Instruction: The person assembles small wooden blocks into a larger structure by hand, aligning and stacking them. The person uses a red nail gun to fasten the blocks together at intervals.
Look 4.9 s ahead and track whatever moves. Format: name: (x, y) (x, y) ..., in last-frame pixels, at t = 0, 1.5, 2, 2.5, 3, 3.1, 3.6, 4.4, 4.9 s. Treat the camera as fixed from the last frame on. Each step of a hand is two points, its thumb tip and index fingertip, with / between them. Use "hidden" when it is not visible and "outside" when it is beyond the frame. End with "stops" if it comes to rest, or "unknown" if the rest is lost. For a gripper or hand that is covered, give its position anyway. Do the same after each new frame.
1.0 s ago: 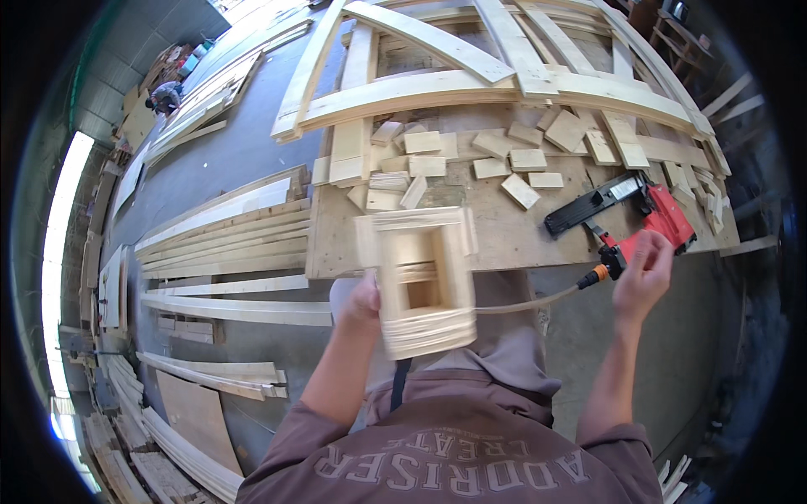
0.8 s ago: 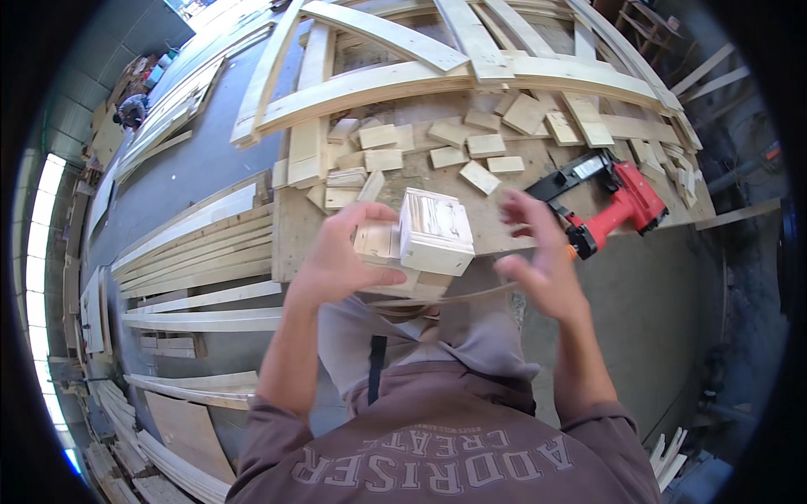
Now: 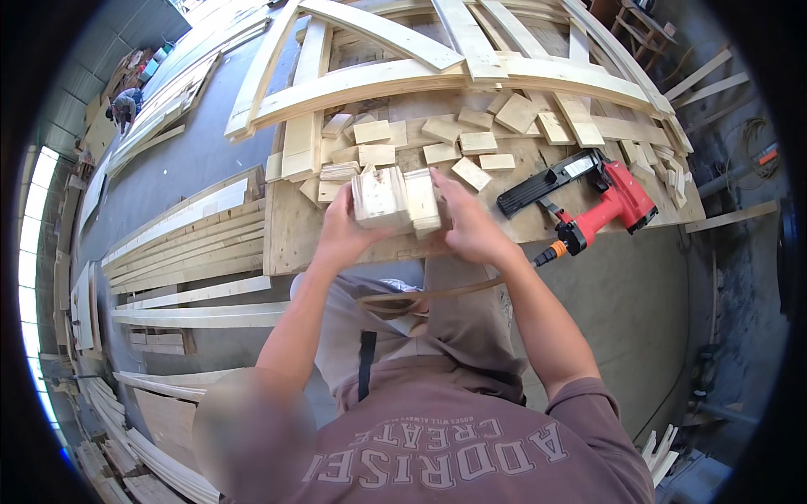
small rectangular wooden block: (497, 161) (497, 161) (500, 164) (435, 221) (431, 222) (432, 222) (432, 223) (419, 229) (401, 234)
left hand: (392, 231)/(365, 184) (412, 241)/(375, 171) (404, 238)/(371, 167) (401, 243)/(371, 169) (399, 243)/(369, 171) (400, 242)/(371, 170) (401, 241)/(371, 172) (419, 248)/(374, 210) (408, 248)/(371, 205)
right hand: (437, 228)/(436, 169) (503, 180)/(503, 163) (512, 172)/(509, 159) (441, 231)/(438, 216) (431, 237)/(429, 221) (432, 238)/(429, 222) (432, 240)/(428, 224) (419, 248)/(422, 223) (439, 244)/(447, 224)

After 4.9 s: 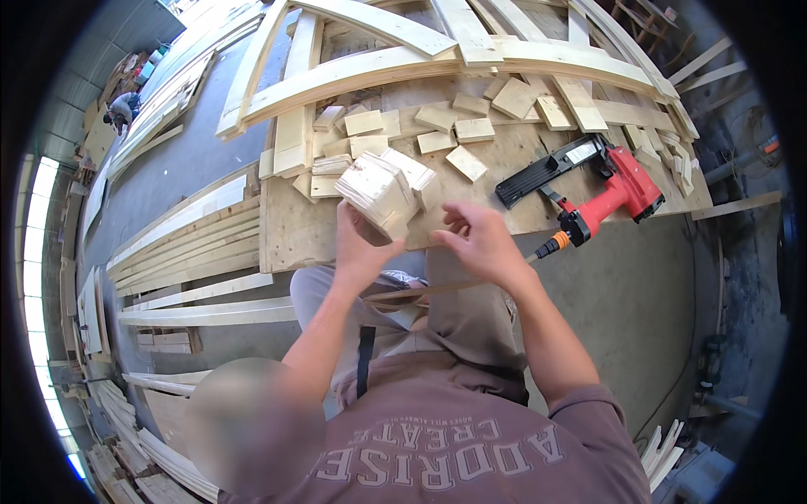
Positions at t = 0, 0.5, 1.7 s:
small rectangular wooden block: (396, 227) (373, 231) (359, 233)
left hand: (406, 241)/(367, 197) (377, 248)/(355, 185) (357, 255)/(374, 204)
right hand: (436, 237)/(445, 215) (450, 242)/(459, 216) (458, 232)/(466, 182)

